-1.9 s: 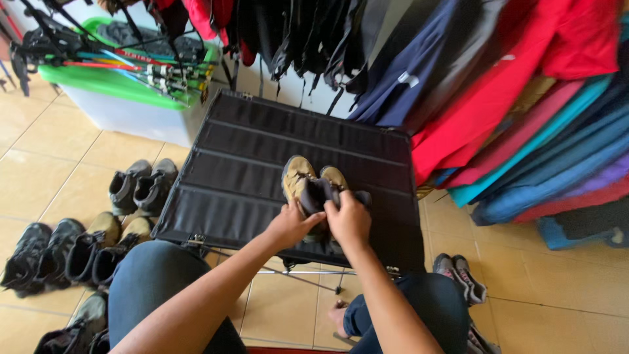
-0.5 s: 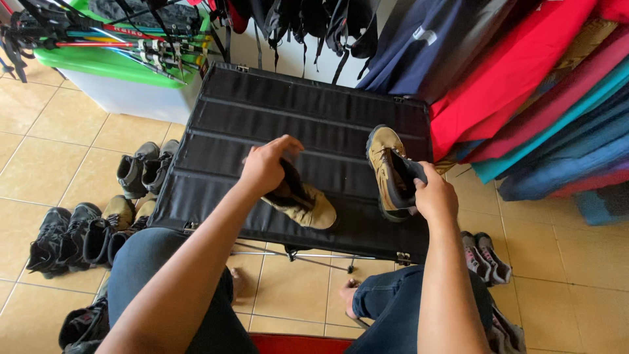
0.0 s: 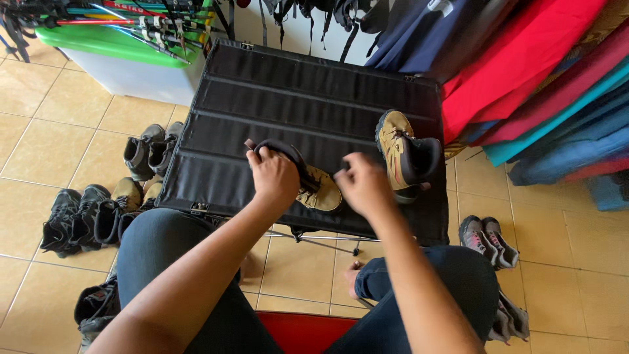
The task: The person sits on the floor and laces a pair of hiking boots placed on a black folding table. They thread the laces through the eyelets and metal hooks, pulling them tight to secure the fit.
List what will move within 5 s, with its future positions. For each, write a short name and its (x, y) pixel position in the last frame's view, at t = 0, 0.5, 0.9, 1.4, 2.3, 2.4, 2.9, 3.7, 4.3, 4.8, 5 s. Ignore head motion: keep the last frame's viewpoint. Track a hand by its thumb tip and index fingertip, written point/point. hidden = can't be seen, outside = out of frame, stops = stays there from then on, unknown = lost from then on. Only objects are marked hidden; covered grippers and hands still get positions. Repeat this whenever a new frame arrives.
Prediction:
tan hiking boot: (303, 181) (302, 145) (302, 155) (303, 149) (298, 156) (301, 155) (319, 142) stops
black speckled shoelace: (345, 165) (334, 163) (302, 188) hidden hidden hidden (335, 175) (352, 137) (351, 125) (328, 186) (285, 188)
left hand: (285, 173)/(278, 166) (322, 173)/(328, 147) (303, 148)/(300, 149) (308, 153)/(302, 153) (272, 160)/(279, 152) (281, 162)/(287, 149) (300, 149)/(307, 141) (299, 131)/(307, 125) (228, 107)/(234, 96) (226, 120)/(221, 125) (252, 141)/(251, 139)
right hand: (340, 174)/(344, 162) (323, 183)/(344, 147) (307, 200)/(298, 178) (301, 213)/(297, 196) (307, 176)/(310, 154) (298, 182)/(326, 154) (318, 182)/(332, 157) (392, 137)/(397, 125) (529, 128)/(510, 133) (490, 133)/(475, 135) (409, 143)/(402, 145)

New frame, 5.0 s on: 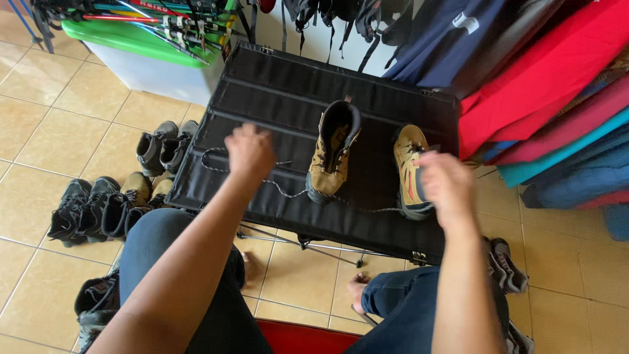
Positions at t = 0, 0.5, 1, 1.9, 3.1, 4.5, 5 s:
black speckled shoelace: (295, 195) (256, 177) (264, 181) (267, 183) (269, 184) (283, 199) (292, 204)
left hand: (265, 145)/(264, 143) (313, 193)/(301, 175) (336, 188)/(316, 139) (342, 202)/(316, 162) (335, 184)/(334, 179) (279, 165)/(280, 164) (313, 179)/(311, 172)
right hand: (426, 158)/(419, 160) (342, 216)/(342, 223) (349, 184)/(349, 188) (344, 192)/(344, 187) (348, 190)/(347, 190) (339, 185)/(344, 181) (335, 183)/(342, 178)

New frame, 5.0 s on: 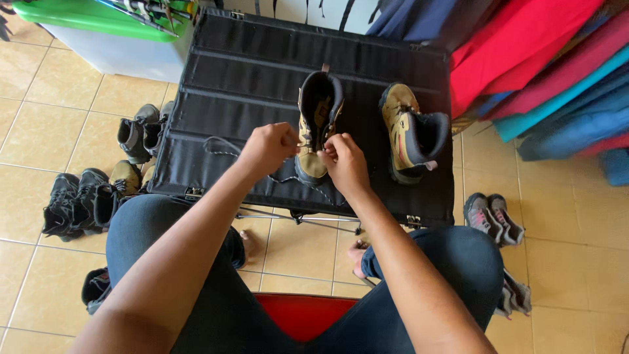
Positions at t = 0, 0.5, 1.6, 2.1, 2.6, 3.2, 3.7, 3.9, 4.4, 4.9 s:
black speckled shoelace: (277, 180) (251, 163) (248, 161) (250, 162) (250, 162) (274, 180) stops
left hand: (296, 152)/(293, 144) (312, 162)/(301, 149) (300, 150)/(308, 146) (300, 151)/(305, 146) (303, 148)/(302, 144) (301, 149)/(302, 145) (300, 140)/(292, 138) (296, 135)/(293, 133) (302, 140)/(295, 139) (292, 116)/(297, 116)
right hand: (319, 154)/(326, 148) (313, 158)/(310, 154) (315, 164)/(317, 159) (315, 159)/(318, 155) (309, 154)/(312, 151) (311, 154)/(316, 149) (307, 159)/(311, 152) (305, 161)/(309, 152) (305, 156)/(307, 153) (319, 150)/(324, 149)

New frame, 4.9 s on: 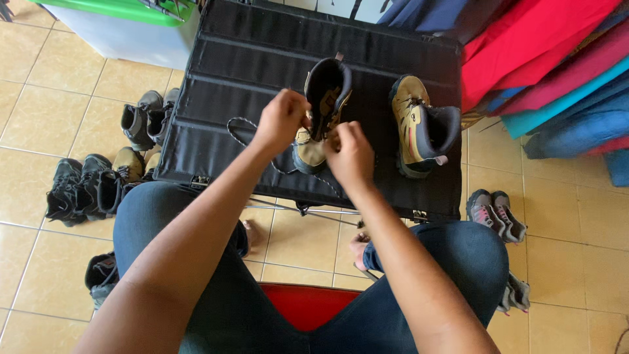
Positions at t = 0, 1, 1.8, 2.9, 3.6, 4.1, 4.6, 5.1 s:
black speckled shoelace: (278, 170) (265, 154) (284, 170) (288, 172) (289, 171) (288, 171) (298, 170) (326, 134)
left hand: (303, 104)/(307, 105) (323, 134)/(318, 128) (336, 123)/(329, 114) (327, 128)/(327, 119) (331, 127)/(329, 120) (331, 132)/(329, 126) (336, 138)/(329, 125) (338, 151)/(334, 134)
right hand: (328, 141)/(334, 139) (324, 146)/(328, 144) (327, 135)/(327, 131) (334, 125)/(331, 124) (335, 125)/(335, 121) (332, 125)/(334, 122) (335, 117)/(336, 116) (369, 91)/(365, 91)

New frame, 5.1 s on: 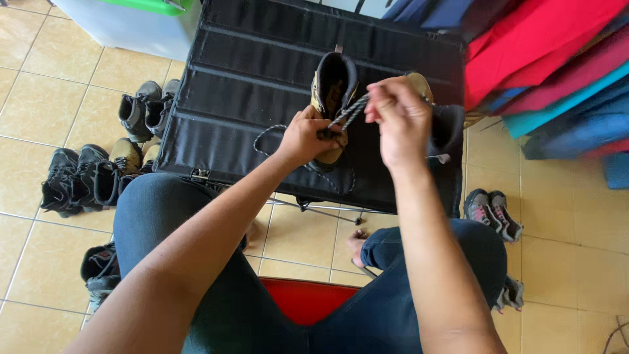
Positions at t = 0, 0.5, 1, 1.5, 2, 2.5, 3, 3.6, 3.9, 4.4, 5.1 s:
black speckled shoelace: (329, 130) (347, 135) (329, 154) (327, 126) (348, 123) (330, 132) (336, 133) (345, 128) (349, 126) (346, 123) (361, 118)
left hand: (339, 148)/(337, 130) (339, 133)/(337, 128) (340, 138)/(336, 130) (335, 147)/(329, 133) (336, 134)/(332, 126) (332, 134)/(333, 125) (333, 152)/(331, 131) (328, 163)/(306, 171) (336, 156)/(320, 170) (341, 134)/(337, 128) (340, 118)/(343, 113)
right hand: (374, 86)/(370, 86) (373, 117)/(374, 120) (343, 147)/(350, 133) (330, 117)/(322, 125) (380, 118)/(381, 132) (334, 131)/(340, 132) (342, 120)/(343, 139) (352, 120)/(353, 135) (357, 116)/(355, 131) (359, 113)/(353, 128) (370, 109)/(369, 123)

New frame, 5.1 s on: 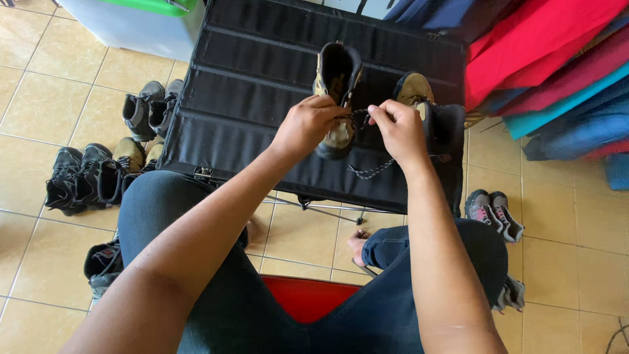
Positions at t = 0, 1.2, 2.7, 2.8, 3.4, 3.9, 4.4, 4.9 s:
tan hiking boot: (336, 100) (333, 112) (332, 113) (332, 113) (332, 113) (331, 113) (338, 118) (344, 115)
black speckled shoelace: (362, 116) (339, 127) (336, 137) (334, 135) (331, 132) (340, 129) (342, 130) (348, 130)
left hand: (341, 117)/(344, 112) (335, 152)/(334, 130) (308, 101)/(310, 107) (278, 88)/(280, 92) (273, 127)/(248, 116) (334, 158)/(309, 120) (339, 166)/(315, 122) (346, 140)/(340, 145)
right hand: (372, 108)/(370, 121) (345, 120)/(344, 133) (364, 120)/(366, 133) (372, 118)/(374, 134) (392, 104)/(392, 117) (387, 101)/(385, 115) (353, 121)/(355, 129) (353, 122)/(354, 132)

